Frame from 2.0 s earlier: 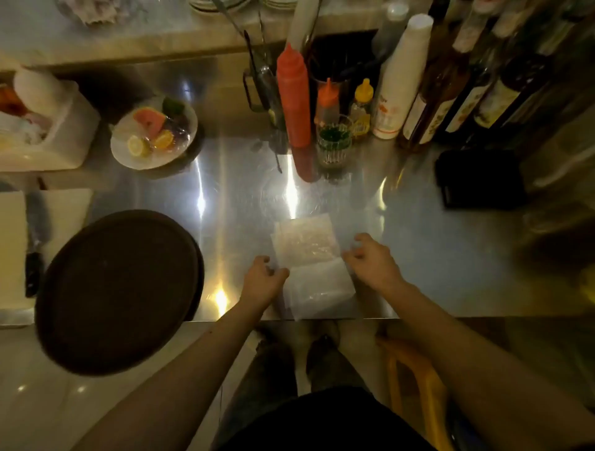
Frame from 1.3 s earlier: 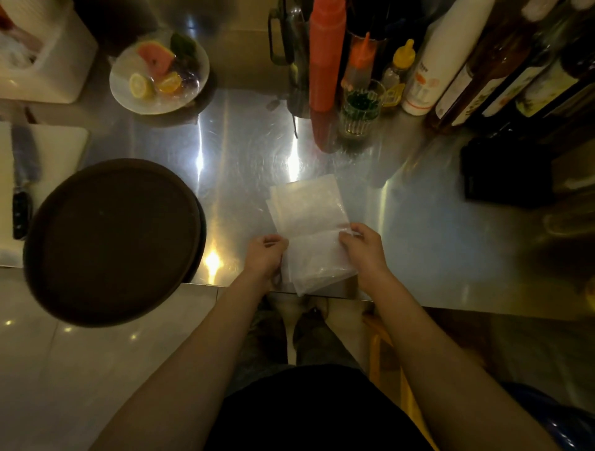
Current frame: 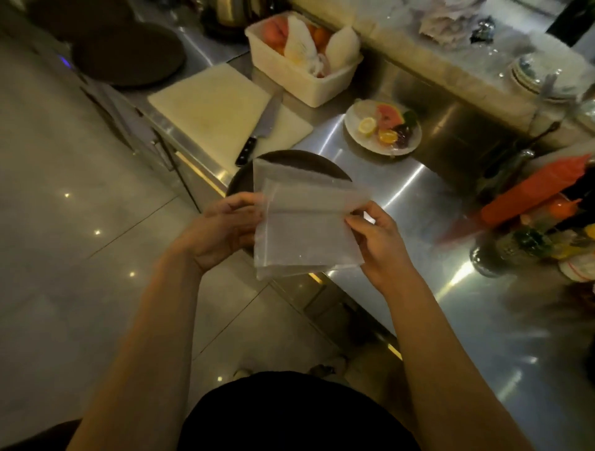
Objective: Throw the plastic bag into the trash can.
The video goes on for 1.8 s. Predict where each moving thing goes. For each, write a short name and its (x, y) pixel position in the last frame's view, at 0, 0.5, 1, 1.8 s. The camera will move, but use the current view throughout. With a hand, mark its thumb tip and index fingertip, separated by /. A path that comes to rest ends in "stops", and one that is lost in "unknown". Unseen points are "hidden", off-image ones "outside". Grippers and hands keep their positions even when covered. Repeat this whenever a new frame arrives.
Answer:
clear plastic bag: (309, 221) (149, 260) (56, 290) (1, 369)
left hand: (262, 217)/(271, 207) (83, 246)/(89, 257) (19, 307)/(28, 291) outside
right hand: (349, 215)/(343, 207) (181, 213)/(167, 212) (54, 231)/(48, 226) outside

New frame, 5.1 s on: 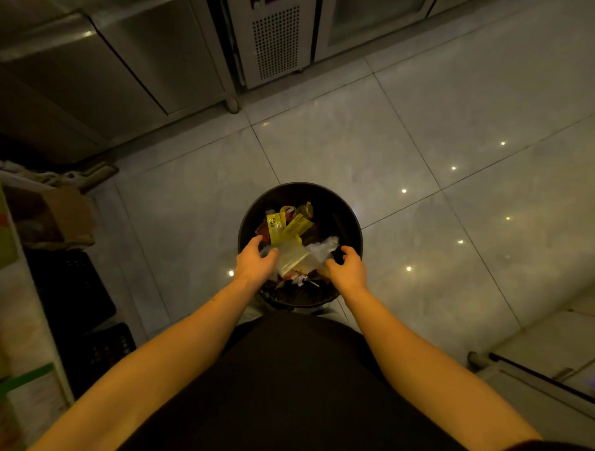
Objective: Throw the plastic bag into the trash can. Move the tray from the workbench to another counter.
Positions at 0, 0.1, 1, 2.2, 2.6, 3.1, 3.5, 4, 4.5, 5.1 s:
clear plastic bag: (296, 258) (279, 259) (279, 259) hidden hidden hidden hidden hidden hidden hidden
left hand: (276, 247)/(261, 235) (275, 246)/(265, 239) (320, 299)/(326, 282) outside outside outside outside outside outside outside
right hand: (330, 260)/(341, 247) (328, 260)/(342, 246) (348, 332)/(374, 310) outside outside outside outside outside outside outside

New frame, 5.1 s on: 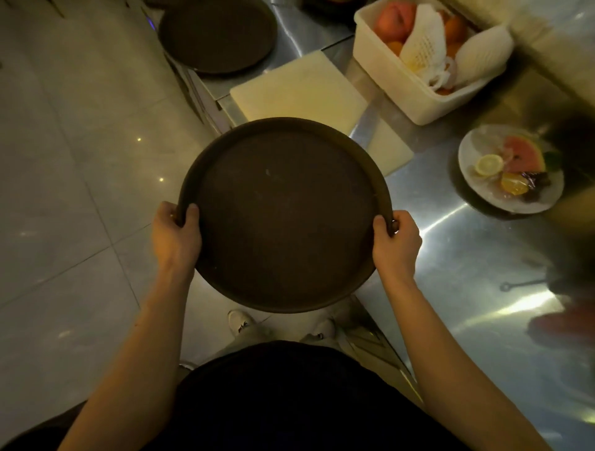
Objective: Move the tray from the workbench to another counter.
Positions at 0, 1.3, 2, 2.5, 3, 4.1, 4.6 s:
round brown serving tray: (285, 214) (102, 73) (99, 17) (136, 31) (186, 21) (216, 29) (217, 32)
left hand: (190, 203)/(187, 209) (5, 61)/(10, 73) outside/(29, 3) outside outside (167, 7)/(171, 4) (169, 9)/(173, 7)
right hand: (381, 212)/(382, 216) (187, 58)/(192, 69) (168, 18)/(168, 25) (187, 44)/(187, 52) (230, 40)/(228, 46) (245, 48)/(248, 61) (243, 54)/(251, 60)

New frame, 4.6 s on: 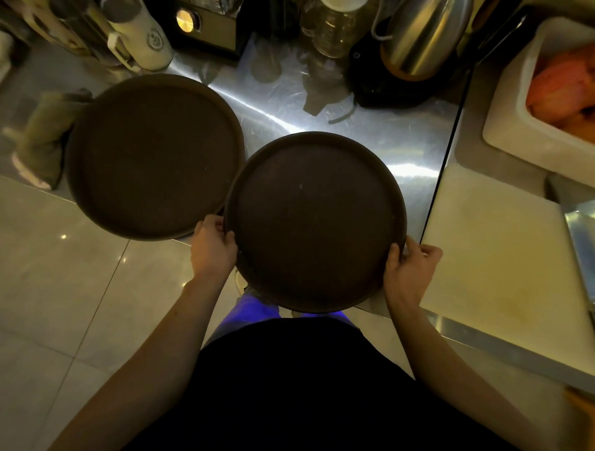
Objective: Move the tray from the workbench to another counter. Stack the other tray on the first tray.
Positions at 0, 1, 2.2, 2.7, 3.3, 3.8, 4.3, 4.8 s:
round brown serving tray: (155, 157) (155, 157) (155, 157) (171, 159) (177, 167) (163, 169) (141, 164) (150, 189)
left hand: (229, 232)/(223, 220) (248, 260)/(231, 233) (32, 279)/(40, 273) (71, 211)/(85, 220) (95, 206)/(100, 218) (71, 205)/(82, 211) (24, 188)/(45, 196) (30, 181)/(43, 195)
right hand: (397, 245)/(401, 240) (378, 253)/(387, 230) (182, 206)/(194, 166) (208, 138)/(225, 114) (225, 127)/(239, 123) (221, 130)/(226, 126) (210, 123)/(214, 113) (238, 198)/(246, 184)

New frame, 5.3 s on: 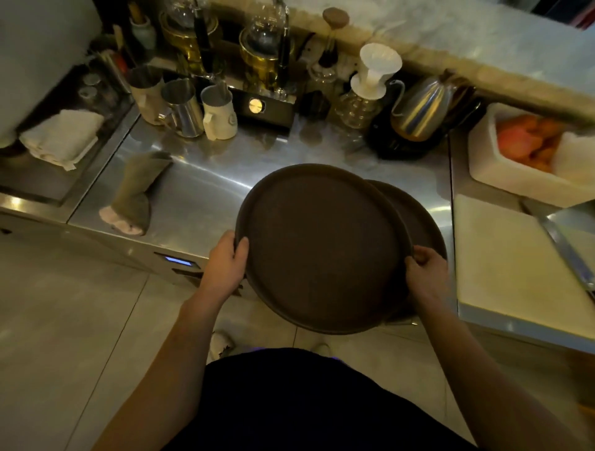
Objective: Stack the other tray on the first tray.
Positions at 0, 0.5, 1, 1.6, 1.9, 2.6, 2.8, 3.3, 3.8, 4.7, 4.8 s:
round brown serving tray: (324, 248) (383, 255) (385, 255) (380, 256) (380, 252) (377, 249) (377, 249) (375, 245) (374, 233) (417, 189) (419, 181)
left hand: (249, 236)/(249, 246) (314, 243)/(306, 250) (318, 235)/(304, 242) (315, 239)/(299, 245) (315, 234)/(298, 239) (314, 233)/(298, 236) (314, 234)/(300, 236) (311, 221)/(305, 231) (307, 208)/(302, 214) (325, 179)/(325, 167) (322, 167)/(316, 152)
right hand: (413, 257)/(412, 248) (457, 283)/(455, 267) (454, 286)/(454, 275) (454, 284)/(451, 278) (452, 283)/(448, 278) (446, 279)/(447, 269) (444, 278)/(443, 272) (443, 273)/(437, 280) (444, 262)/(444, 264) (508, 209)/(507, 207) (514, 195)/(515, 191)

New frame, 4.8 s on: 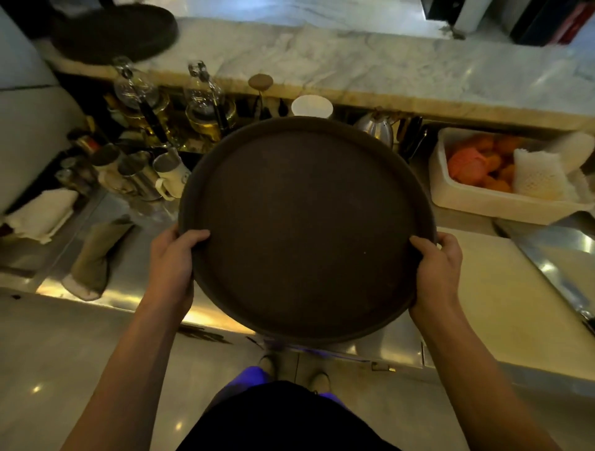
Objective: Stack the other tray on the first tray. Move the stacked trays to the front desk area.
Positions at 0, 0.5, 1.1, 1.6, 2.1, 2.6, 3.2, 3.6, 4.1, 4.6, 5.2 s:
round brown serving tray: (307, 229) (206, 126) outside outside outside (116, 22) (114, 31) (107, 30) (108, 28) (110, 27) (137, 30)
round brown serving tray: (115, 34) (115, 34) (115, 34) (115, 34) (115, 34) (115, 34) hidden hidden hidden (94, 34) (114, 43)
left hand: (204, 228)/(204, 214) (84, 130)/(84, 121) outside outside outside/(46, 2) (58, 29)/(60, 34) (53, 36)/(48, 43) (48, 34)/(47, 41) (51, 28)/(43, 29) (48, 27)/(41, 27) (76, 31)/(76, 32)
right hand: (412, 231)/(414, 227) (331, 109)/(342, 98) outside outside outside (173, 13)/(180, 15) (169, 21)/(175, 23) (165, 21)/(170, 22) (169, 19)/(171, 21) (173, 21)/(173, 23) (197, 25)/(196, 23)

